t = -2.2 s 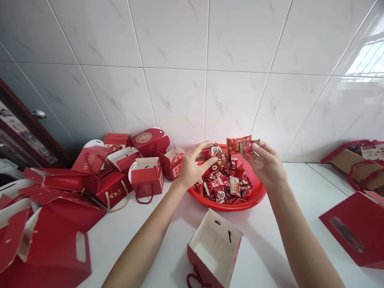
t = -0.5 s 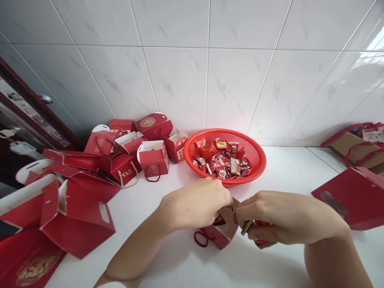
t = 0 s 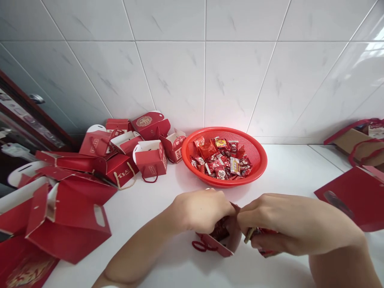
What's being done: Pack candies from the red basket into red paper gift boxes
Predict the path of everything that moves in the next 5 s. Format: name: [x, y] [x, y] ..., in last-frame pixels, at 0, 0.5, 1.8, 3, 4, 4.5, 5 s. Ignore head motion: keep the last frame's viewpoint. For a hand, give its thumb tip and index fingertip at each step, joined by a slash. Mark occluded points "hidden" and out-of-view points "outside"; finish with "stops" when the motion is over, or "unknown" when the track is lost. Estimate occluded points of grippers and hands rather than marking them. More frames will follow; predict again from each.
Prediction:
red gift box with rope handles: [221, 236] [223, 234] [216, 218] stops
dark red candy packets: [221, 230] [222, 230] [216, 214] stops
red and gold snack packet: [267, 242] [263, 236] [254, 219] [266, 261] [235, 163] [234, 152] [234, 155]
bunch of small wrapped candies: [250, 234] [248, 228] [234, 172] [219, 163] hidden hidden hidden
left hand: [210, 223]/[226, 231] [210, 228]/[218, 238] [234, 195]/[223, 194] [226, 163]/[202, 172] [227, 156]/[221, 168] [231, 146]/[218, 164] [235, 157]/[227, 165]
right hand: [259, 243]/[252, 254] [255, 240]/[244, 249] [232, 168]/[238, 169] [280, 269]/[267, 259] [247, 167]/[253, 173] [236, 163]/[235, 158] [234, 164]/[233, 162]

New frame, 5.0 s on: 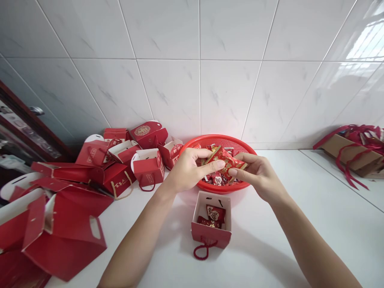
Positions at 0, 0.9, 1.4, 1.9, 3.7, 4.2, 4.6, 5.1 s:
red gift box with rope handles: [211, 222] [211, 222] [211, 222] [212, 224] [219, 243] [216, 235] [221, 236] [222, 235]
red and gold snack packet: [227, 162] [223, 164] [225, 180] hidden [218, 251] [217, 237] [216, 225] [216, 225]
left hand: [229, 164]/[222, 171] [227, 163]/[210, 174] [218, 165]/[209, 177] [202, 198]/[189, 205] [199, 218]/[191, 213] [199, 214]/[191, 212] [217, 200]/[194, 213] [219, 178]/[230, 152]
right hand: [228, 170]/[227, 169] [226, 168]/[228, 171] [230, 179]/[230, 174] unknown

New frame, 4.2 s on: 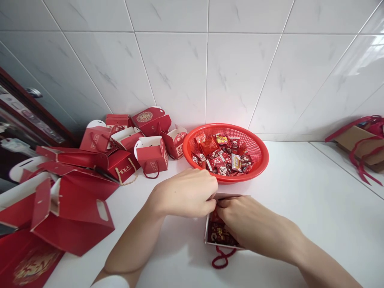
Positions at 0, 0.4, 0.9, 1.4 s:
red and gold snack packet: [223, 227] [224, 216] stops
bunch of small wrapped candies: hidden hidden [229, 163] [236, 167]
left hand: [204, 203]/[197, 202] [224, 190]/[199, 202] [227, 168]/[240, 140] [230, 176]/[236, 165]

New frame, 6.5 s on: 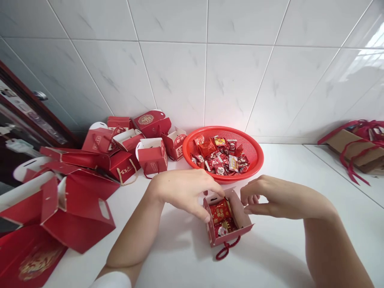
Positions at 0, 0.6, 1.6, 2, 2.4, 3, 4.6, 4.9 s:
red gift box with rope handles: [228, 220] [231, 220] [230, 218] [229, 218] [228, 218] [228, 218] [238, 216] [268, 207]
right hand: [246, 208]/[254, 216] [258, 207]/[264, 204] [256, 206]/[260, 203] [250, 215]/[250, 214] [246, 218]/[244, 218] [242, 216]/[244, 219] [242, 229]/[236, 202] [276, 207]/[273, 182]

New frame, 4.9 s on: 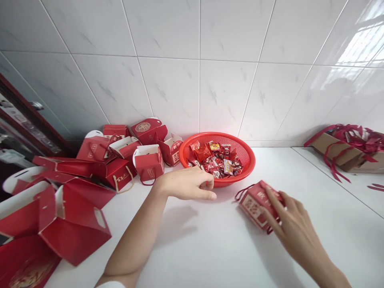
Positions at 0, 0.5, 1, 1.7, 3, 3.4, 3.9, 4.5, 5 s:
red gift box with rope handles: [260, 206] [323, 186] [327, 184] [332, 186] stops
red gift box with slot handle: [75, 225] [75, 225] [75, 225] [75, 225] [120, 227] [208, 214] [211, 210] [212, 209] [212, 214]
left hand: [215, 198]/[207, 195] [209, 189]/[203, 189] [209, 186]/[204, 188] [234, 163]/[233, 167] [89, 211]/[89, 212] [195, 186]/[202, 196] [208, 200]/[206, 190] [190, 194]/[203, 184] [208, 198]/[215, 190]
right hand: [267, 206]/[264, 183] [322, 179]/[335, 172] [321, 169]/[333, 160] [256, 194]/[228, 181] [209, 251]/[215, 259] [222, 222]/[224, 205] [237, 215]/[229, 200] [241, 211]/[233, 202] [243, 233]/[233, 204]

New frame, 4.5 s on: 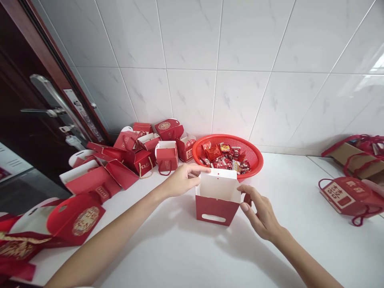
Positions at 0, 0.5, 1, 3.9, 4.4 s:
left hand: [199, 181]/[211, 175] [214, 185]/[221, 179] [203, 155]/[204, 151] [217, 160]/[220, 159] [213, 162]/[216, 160]
right hand: [243, 200]/[236, 192] [242, 215]/[235, 190] [260, 216]/[251, 205] unknown

